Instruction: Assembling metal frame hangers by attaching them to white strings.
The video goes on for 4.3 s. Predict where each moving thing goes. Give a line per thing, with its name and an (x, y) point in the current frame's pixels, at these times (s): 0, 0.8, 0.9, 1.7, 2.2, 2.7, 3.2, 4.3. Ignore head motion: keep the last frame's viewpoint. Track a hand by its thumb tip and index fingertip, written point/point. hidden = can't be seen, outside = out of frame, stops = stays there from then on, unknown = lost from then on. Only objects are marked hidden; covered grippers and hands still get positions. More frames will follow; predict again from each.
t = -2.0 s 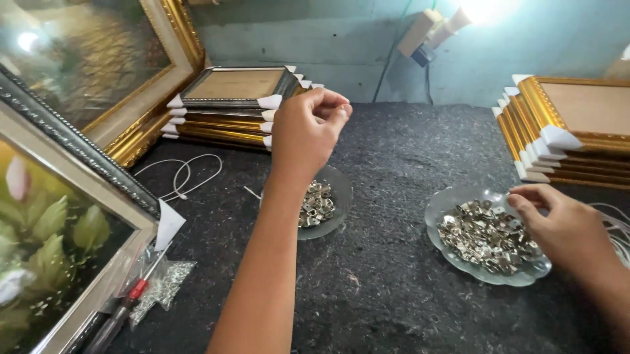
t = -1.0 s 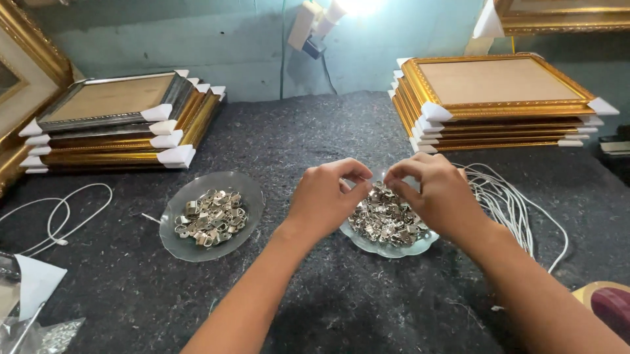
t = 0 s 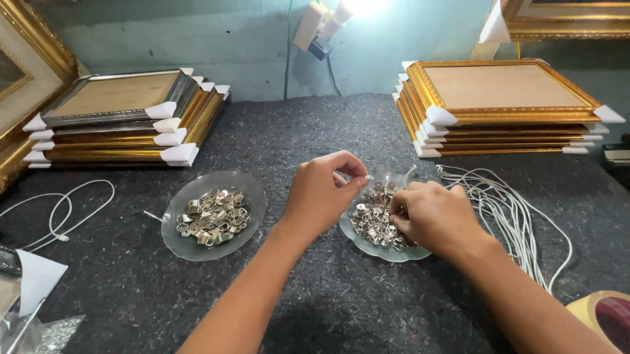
small metal hanger plate: (369, 178) (373, 171) (374, 173) (375, 173) (374, 171) (383, 173) (382, 164) (396, 165)
left hand: (361, 185)/(365, 178) (362, 177)/(366, 169) (361, 179)/(367, 171) (361, 179)/(367, 170) (360, 179)/(365, 169) (375, 181)/(378, 169) (382, 177)/(374, 150) (393, 168)/(394, 158)
right hand: (395, 219)/(397, 214) (382, 210)/(392, 208) (383, 211)/(392, 207) (397, 179)/(392, 171) (398, 173)/(394, 166) (388, 178)/(392, 163) (388, 178)/(390, 165) (395, 165)/(399, 157)

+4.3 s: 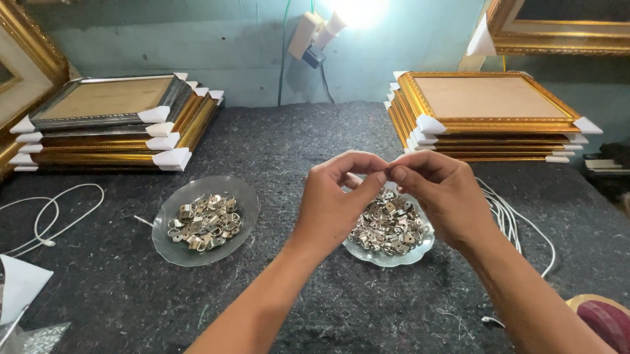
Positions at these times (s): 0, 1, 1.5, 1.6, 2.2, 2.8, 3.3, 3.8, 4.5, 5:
small metal hanger plate: (387, 172) (388, 170) (384, 168) (383, 169) (327, 146) hidden hidden hidden hidden hidden
left hand: (384, 176)/(385, 166) (390, 173)/(388, 166) (379, 174)/(374, 165) (380, 173)/(376, 164) (323, 151)/(320, 143) (129, 221)/(127, 187) (109, 242)/(97, 230) (102, 239)/(98, 224) (116, 235)/(109, 222) (106, 237)/(103, 224)
right hand: (386, 172)/(390, 164) (396, 164)/(381, 166) (407, 150)/(386, 167) (386, 164)/(382, 173) (404, 160)/(396, 171) (418, 183)/(417, 183) (437, 215)/(437, 201) (426, 212)/(424, 203) (424, 213)/(429, 198) (439, 212)/(430, 200)

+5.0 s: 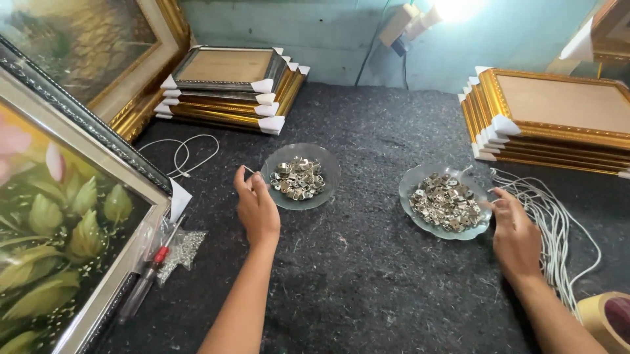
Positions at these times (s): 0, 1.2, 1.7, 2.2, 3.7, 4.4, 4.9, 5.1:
small metal hanger plate: hidden hidden hidden (478, 167) (461, 160) (433, 147) (435, 161) hidden
left hand: (252, 177)/(242, 168) (462, 169)/(450, 150) (411, 181)/(405, 167) (475, 174)/(478, 170) (461, 167)/(458, 160) (425, 156)/(430, 150) (429, 167)/(432, 163) (428, 168)/(430, 163)
right hand: (503, 202)/(494, 191) (496, 215)/(491, 202) (511, 206)/(513, 210) (491, 172)/(485, 167) (484, 168)/(487, 167) (457, 191)/(455, 187) (452, 188)/(450, 183) (463, 179)/(457, 173)

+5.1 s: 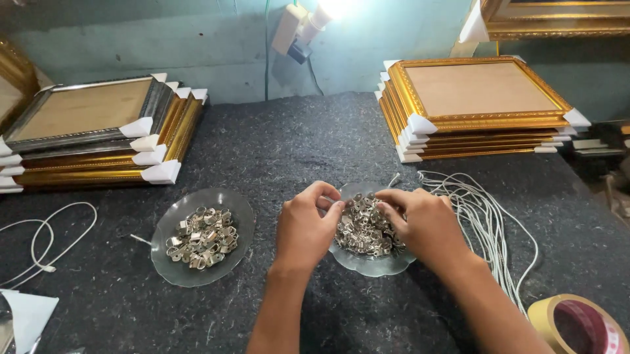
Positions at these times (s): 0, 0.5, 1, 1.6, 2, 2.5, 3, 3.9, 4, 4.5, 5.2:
small metal hanger plate: hidden hidden hidden hidden (347, 195) (361, 199) (365, 196) (375, 197) (375, 197) (377, 182) (387, 181)
small metal D-ring: hidden hidden hidden hidden (381, 206) (374, 202) (380, 193) (369, 197) (368, 198) (379, 187) hidden
left hand: (338, 208)/(340, 200) (335, 205)/(336, 202) (335, 207)/(338, 203) (338, 208)/(343, 203) (337, 201)/(342, 194) (350, 201)/(353, 189) (358, 192)/(357, 188) (365, 185)/(360, 186) (366, 186)/(360, 185) (380, 191)/(370, 176) (378, 184)/(377, 179)
right hand: (383, 205)/(376, 199) (385, 217)/(383, 208) (407, 199)/(397, 187) (387, 226)/(383, 222) (386, 208)/(382, 206) (377, 205)/(380, 204) (383, 194)/(382, 188) (371, 205)/(373, 191) (367, 206)/(374, 180) (379, 196)/(380, 186) (384, 195)/(392, 176)

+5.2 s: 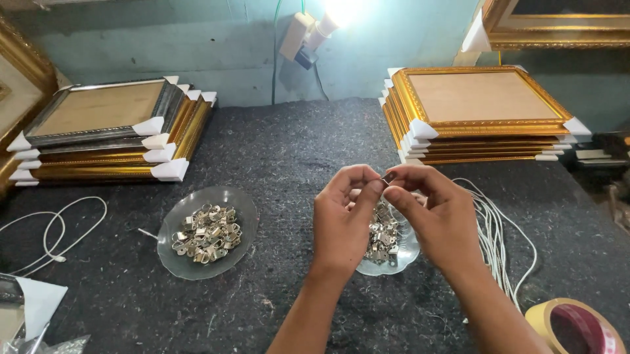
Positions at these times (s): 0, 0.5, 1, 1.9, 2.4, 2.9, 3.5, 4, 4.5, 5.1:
small metal hanger plate: (388, 179) (389, 181) (389, 181) (371, 181) (366, 180) (288, 165) hidden hidden hidden hidden
left hand: (379, 181)/(378, 177) (387, 185)/(381, 179) (386, 182)/(387, 178) (366, 184)/(367, 180) (362, 183)/(362, 181) (286, 169)/(284, 169) (105, 186)/(127, 184) (269, 173)/(270, 159) (323, 175)/(319, 157) (379, 200)/(374, 185)
right hand: (385, 192)/(393, 174) (396, 179)/(391, 180) (399, 178)/(383, 182) (419, 169)/(398, 171) (414, 206)/(406, 201) (400, 214)/(404, 204) (400, 210)/(411, 196) (400, 208)/(407, 198) (391, 222)/(389, 210) (389, 197)/(392, 192)

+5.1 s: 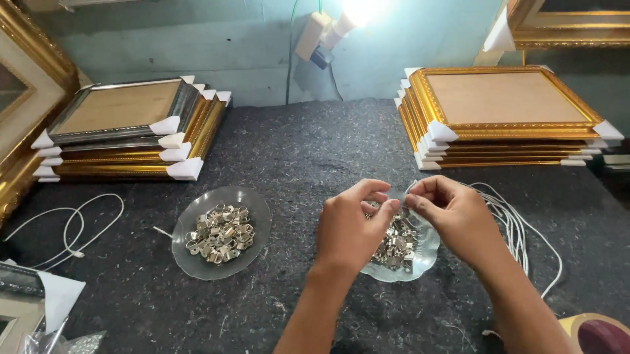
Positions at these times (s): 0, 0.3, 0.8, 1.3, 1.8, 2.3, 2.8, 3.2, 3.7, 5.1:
small metal hanger plate: (404, 202) (401, 196) (389, 189) (387, 188) (382, 186) (377, 188) (396, 185) (395, 185) (396, 189) (408, 181)
small metal D-ring: hidden hidden hidden hidden (416, 201) (419, 191) (410, 187) (406, 187) (402, 189) hidden
left hand: (395, 206)/(390, 190) (394, 198)/(390, 190) (378, 198)/(377, 190) (376, 196)/(375, 187) (372, 194)/(370, 187) (366, 194)/(366, 188) (385, 191)/(382, 185) (383, 191)/(381, 182) (388, 185)/(391, 173) (404, 186)/(392, 177)
right hand: (405, 202)/(407, 197) (406, 196)/(410, 187) (404, 224)/(405, 222) (406, 215)/(409, 209) (417, 203)/(418, 203) (423, 189)/(424, 193) (412, 187)/(413, 177) (407, 190)/(407, 179) (405, 192)/(407, 177) (416, 192)/(408, 181)

